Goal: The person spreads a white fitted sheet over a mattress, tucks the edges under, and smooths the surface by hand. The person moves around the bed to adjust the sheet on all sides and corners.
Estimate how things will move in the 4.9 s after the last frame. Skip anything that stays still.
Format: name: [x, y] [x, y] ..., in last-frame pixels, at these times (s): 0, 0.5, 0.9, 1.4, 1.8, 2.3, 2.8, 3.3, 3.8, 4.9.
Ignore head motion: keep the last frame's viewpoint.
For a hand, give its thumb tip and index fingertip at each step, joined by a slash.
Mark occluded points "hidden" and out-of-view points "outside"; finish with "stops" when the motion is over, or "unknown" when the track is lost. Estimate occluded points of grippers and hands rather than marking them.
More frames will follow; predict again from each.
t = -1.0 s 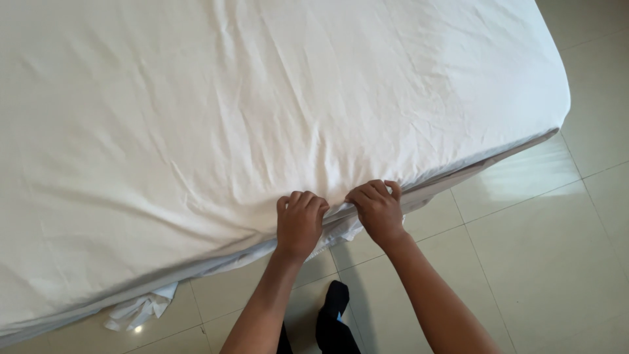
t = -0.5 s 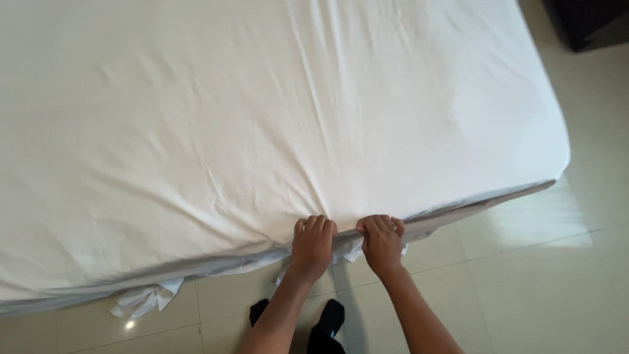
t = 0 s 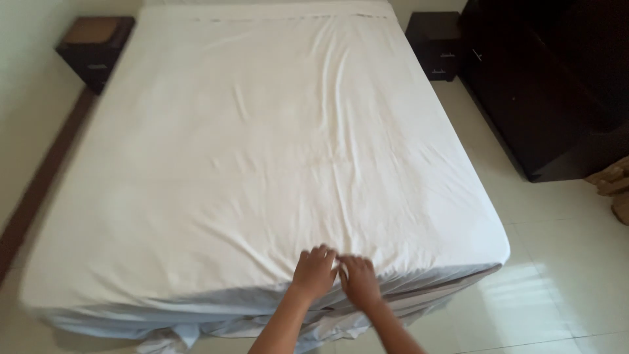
white bed sheet with folded top edge: [270, 138] [296, 95] stops
left hand: [335, 270]/[334, 254] [214, 228]/[211, 198] [90, 238]/[70, 204] [45, 209]/[19, 177] [16, 142]/outside [7, 93]/[3, 61] outside outside outside outside
right hand: [340, 272]/[338, 263] [229, 224]/[223, 205] [121, 216]/[105, 192] [68, 196]/[47, 175] [38, 139]/[11, 116] [37, 73]/[22, 46] outside outside outside outside

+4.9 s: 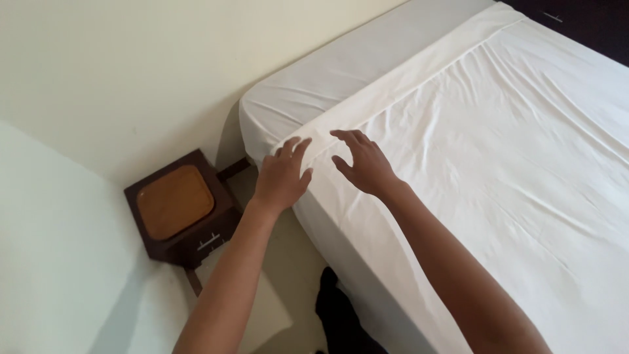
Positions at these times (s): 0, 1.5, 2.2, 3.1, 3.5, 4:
white bed sheet with folded top edge: [521, 202] [521, 202] [497, 88] [509, 89] [508, 95] [523, 112]
left hand: [310, 170]/[308, 140] [338, 112]/[339, 99] [338, 101]/[334, 106] [340, 116]/[333, 119] [338, 120]/[332, 122] [342, 134]/[354, 120]
right hand: [334, 159]/[332, 132] [363, 119]/[374, 110] [359, 130]/[367, 121] [360, 138]/[369, 128] [364, 146]/[372, 135] [369, 143]/[376, 135]

